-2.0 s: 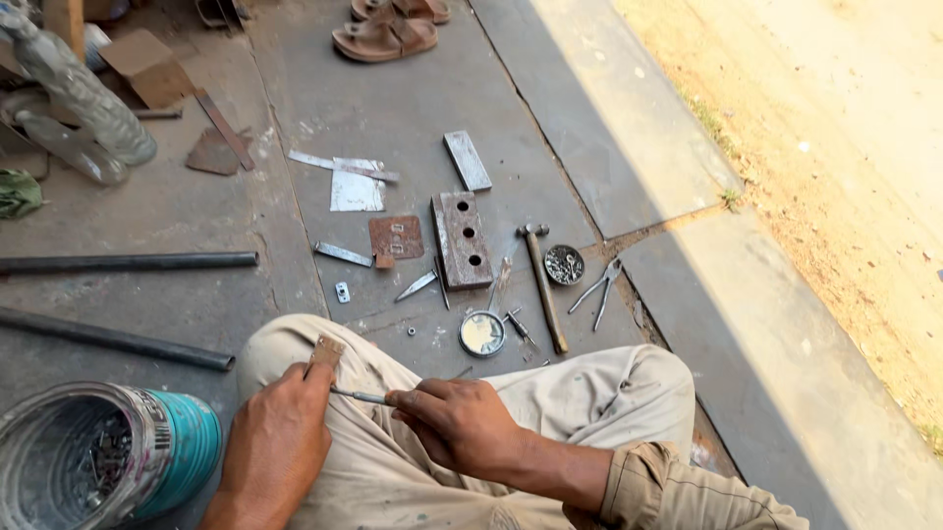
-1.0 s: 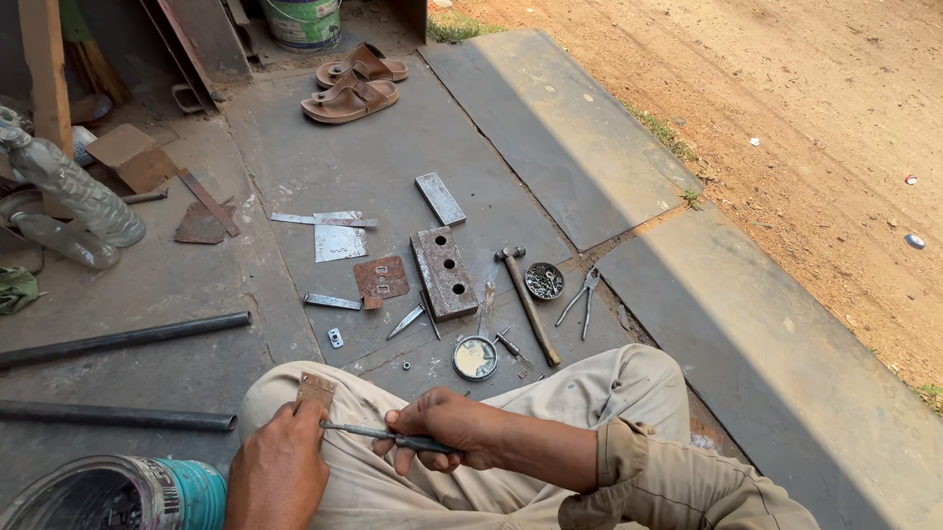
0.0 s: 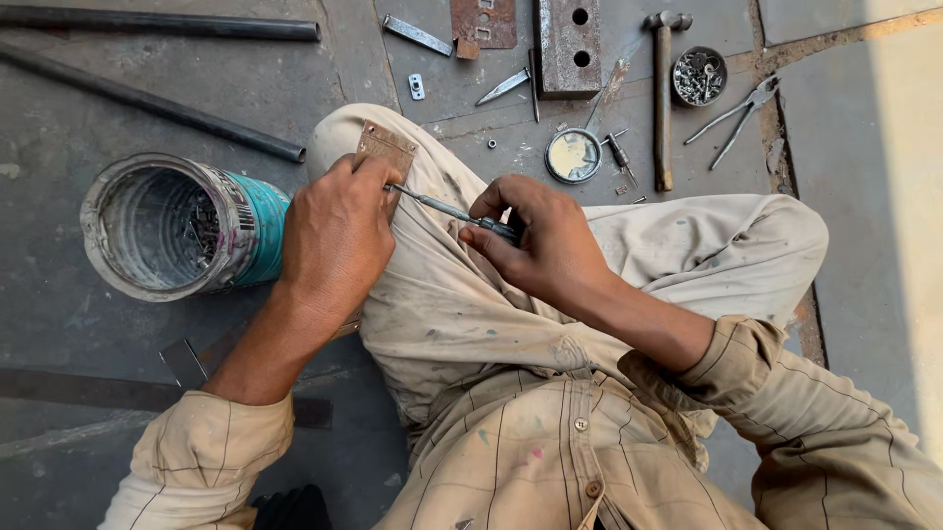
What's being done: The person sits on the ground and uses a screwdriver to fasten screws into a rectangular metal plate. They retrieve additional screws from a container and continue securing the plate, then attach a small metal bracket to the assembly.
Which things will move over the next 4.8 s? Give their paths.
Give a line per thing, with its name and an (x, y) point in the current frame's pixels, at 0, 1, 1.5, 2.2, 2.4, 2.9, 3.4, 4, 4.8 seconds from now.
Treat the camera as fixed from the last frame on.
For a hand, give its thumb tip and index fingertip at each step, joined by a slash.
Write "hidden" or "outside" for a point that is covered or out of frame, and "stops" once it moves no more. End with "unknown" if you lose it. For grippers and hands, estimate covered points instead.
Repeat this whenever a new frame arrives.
large rectangular metal lock plate: (383, 159) (385, 163) (381, 165) (383, 172) (384, 165) (386, 156) (394, 171) (396, 161) (396, 176)
left hand: (392, 196)/(392, 179) (396, 196)/(391, 183) (379, 196)/(392, 182) (384, 199)/(390, 184) (392, 203)/(392, 186) (391, 197)/(393, 181) (385, 198)/(392, 156) stops
right hand: (467, 234)/(485, 220) (465, 230)/(476, 218) (459, 240)/(469, 217) (461, 221)/(468, 238) (463, 221)/(481, 223) (470, 207)/(477, 208) (462, 213)/(462, 223) (475, 210)/(481, 192) (459, 235)/(477, 192)

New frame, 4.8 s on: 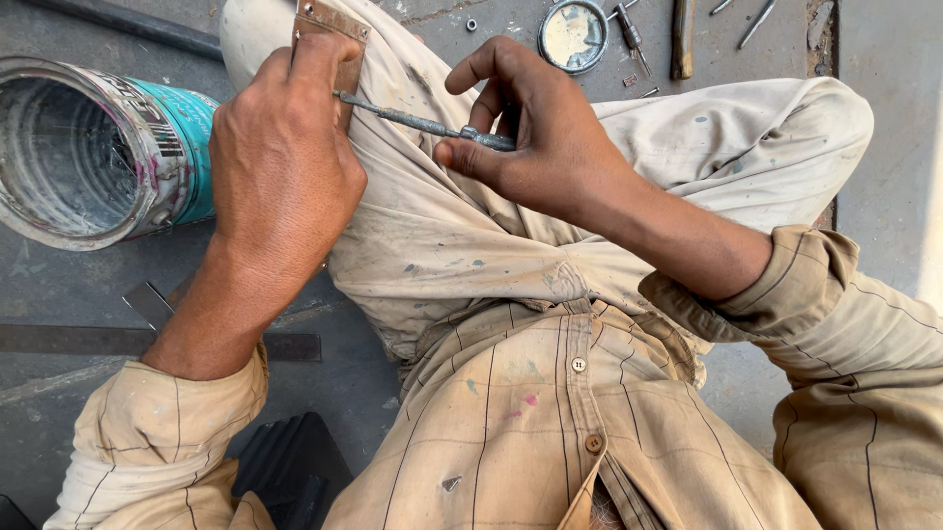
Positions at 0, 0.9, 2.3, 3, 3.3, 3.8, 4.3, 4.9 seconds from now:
large rectangular metal lock plate: (345, 66) (345, 76) (347, 68) (328, 93) (318, 159) (310, 161) (307, 159) (312, 168)
screwdriver: (435, 128) (425, 128) (422, 124) (427, 136) (421, 134) (414, 134) (408, 133) (419, 117)
left hand: (341, 104)/(341, 44) (333, 108)/(334, 56) (340, 110)/(340, 28) (316, 120)/(288, 14) (292, 84)/(319, 97) (279, 76)/(303, 63) (305, 88)/(303, 93) (286, 84)/(303, 92)
right hand: (433, 143)/(453, 84) (443, 134)/(457, 101) (440, 127)/(461, 88) (439, 148)/(458, 107) (431, 149)/(447, 107) (449, 137)/(454, 115) (430, 139)/(440, 111) (423, 128)/(450, 89)

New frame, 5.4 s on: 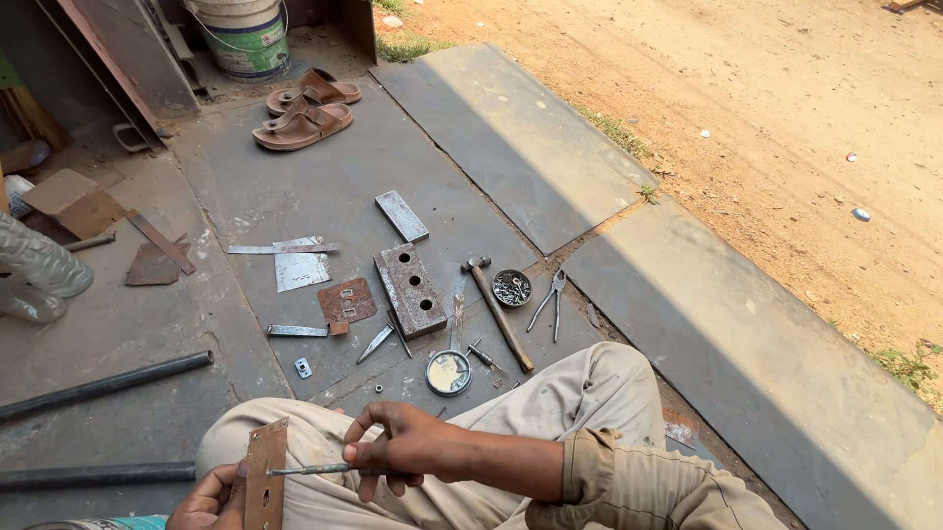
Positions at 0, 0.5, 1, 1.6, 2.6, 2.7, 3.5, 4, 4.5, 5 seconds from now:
large rectangular metal lock plate: (265, 486) (268, 515) outside outside (268, 527) (268, 527) (267, 528) (267, 528) (269, 528) outside
left hand: (252, 455)/(261, 459) (253, 468)/(268, 468) (261, 453)/(279, 459) (263, 447)/(281, 461) (255, 457)/(268, 478) (254, 460)/(268, 480) (253, 461)/(266, 481) (254, 461)/(265, 481) (256, 463)/(269, 482) (245, 484)/(258, 482)
right hand: (351, 463)/(358, 446) (348, 467)/(352, 435) (357, 452)/(362, 437) (361, 465)/(365, 438) (359, 462)/(365, 459) (351, 470)/(362, 446) (345, 471)/(356, 433) (347, 462)/(359, 456) (348, 480)/(365, 469) (344, 485)/(348, 464)

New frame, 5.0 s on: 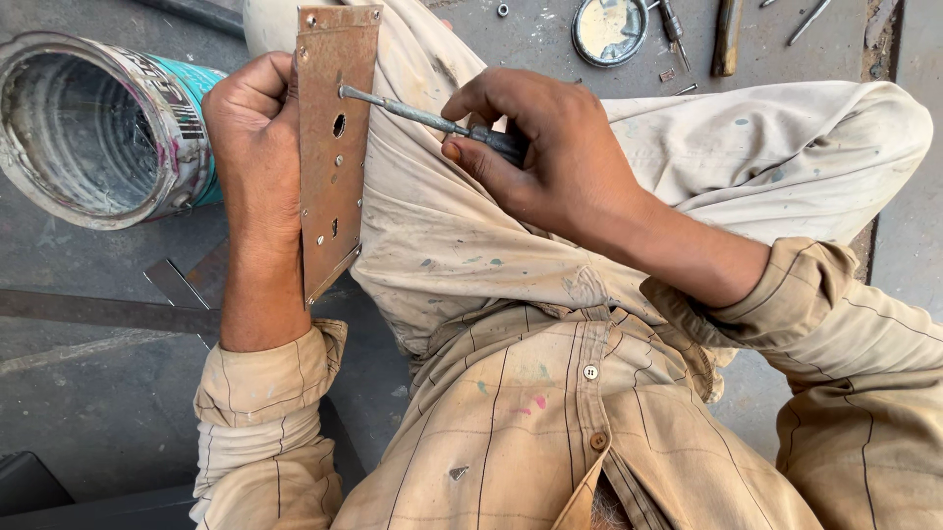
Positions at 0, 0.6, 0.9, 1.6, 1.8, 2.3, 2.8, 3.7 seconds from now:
large rectangular metal lock plate: (333, 150) (326, 146) (252, 119) (547, 92) (537, 93) (526, 105) (540, 96) outside
screwdriver: (439, 124) (426, 123) (490, 116) (639, 127) (635, 126) (626, 127) (617, 115) outside
left hand: (314, 78)/(332, 84) (319, 72)/(328, 84) (210, 60)/(233, 29) (544, 109)/(559, 87) (508, 82)/(544, 72) (502, 98)/(529, 81) (545, 93)/(581, 68) outside
right hand: (451, 146)/(462, 119) (448, 114)/(444, 139) (467, 170)/(481, 173) (611, 174)/(611, 163) (606, 179)/(606, 168) (603, 184)/(594, 172) (599, 163)/(585, 148) outside

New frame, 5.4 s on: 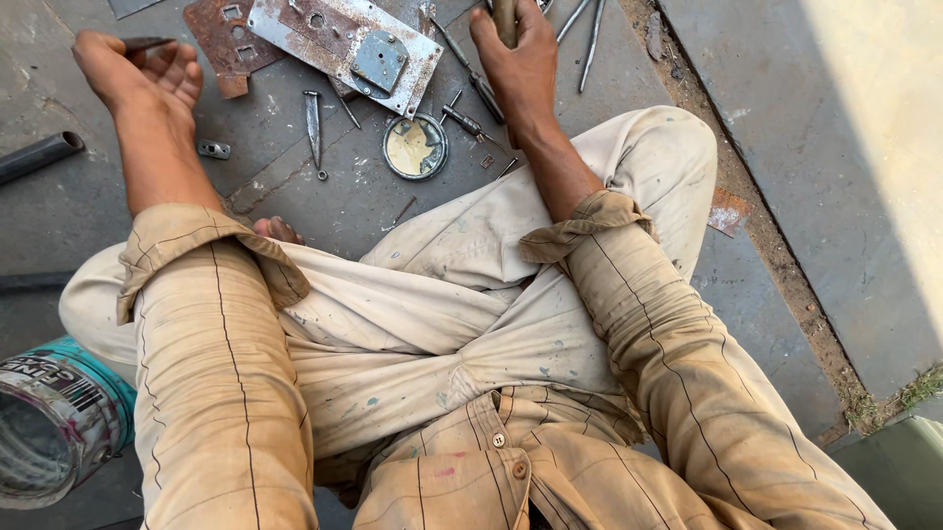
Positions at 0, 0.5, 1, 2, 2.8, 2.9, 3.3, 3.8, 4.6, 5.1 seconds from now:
large rectangular metal lock plate: (346, 43) (346, 43) (346, 43) (346, 43) (371, 58) (370, 57) (375, 61) (358, 26) outside outside
wooden-handled hammer: (504, 21) (565, 61) (543, 34) (504, 23) (464, 56) (461, 53) (465, 54) (475, 45) (473, 16) (412, 19)
flat steel chisel: (143, 44) hidden hidden hidden (315, 17) (315, 18) (324, 20) hidden hidden (157, 89)
right hand: outside/(492, 15) (507, 22)/(504, 64) (515, 7)/(519, 44) (471, 32)/outside (423, 60)/(433, 38) (422, 59)/(434, 38) (427, 60)/(438, 52) (425, 41)/(441, 23) (418, 12)/outside (447, 36)/outside

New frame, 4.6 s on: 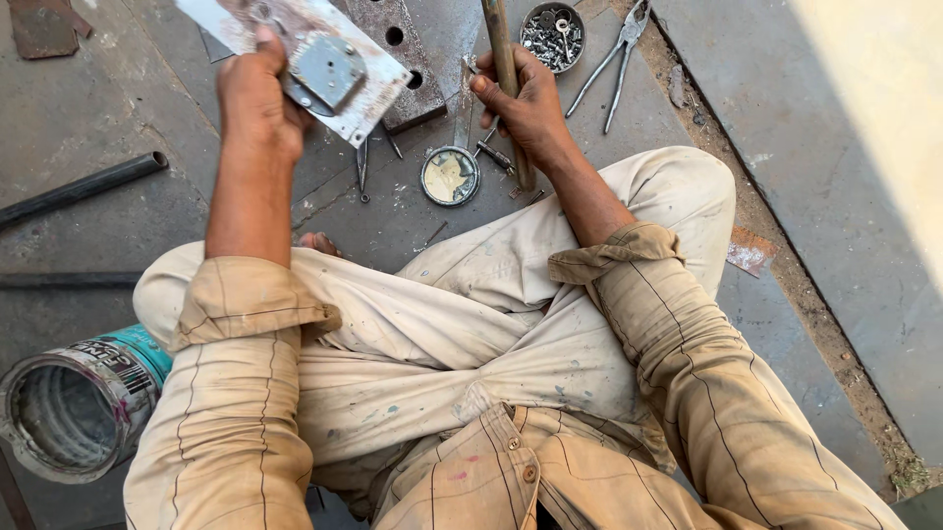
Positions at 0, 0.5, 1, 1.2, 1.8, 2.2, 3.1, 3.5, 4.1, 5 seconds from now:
large rectangular metal lock plate: (302, 52) (223, 34) (122, 12) outside outside (406, 105) (461, 186) (469, 199) (462, 209) (484, 239)
wooden-handled hammer: (504, 66) (449, 70) (415, 48) (415, 48) (415, 48) (415, 48) (415, 48) (415, 48) (415, 48) hidden
small rusty slotted bracket plate: (300, 69) (300, 69) (270, 72) (283, 69) (371, 56) (408, 89) (480, 123) (489, 137) (480, 145) (496, 183)
right hand: (458, 64)/(471, 47) (483, 85)/(478, 46) (231, 129)/(215, 80) (223, 74)/(229, 63) (382, 152)/(360, 132) (390, 167)/(383, 155) (487, 191)/(494, 102) (499, 214)/(506, 117) (492, 219)/(503, 127) (524, 250)/(528, 177)

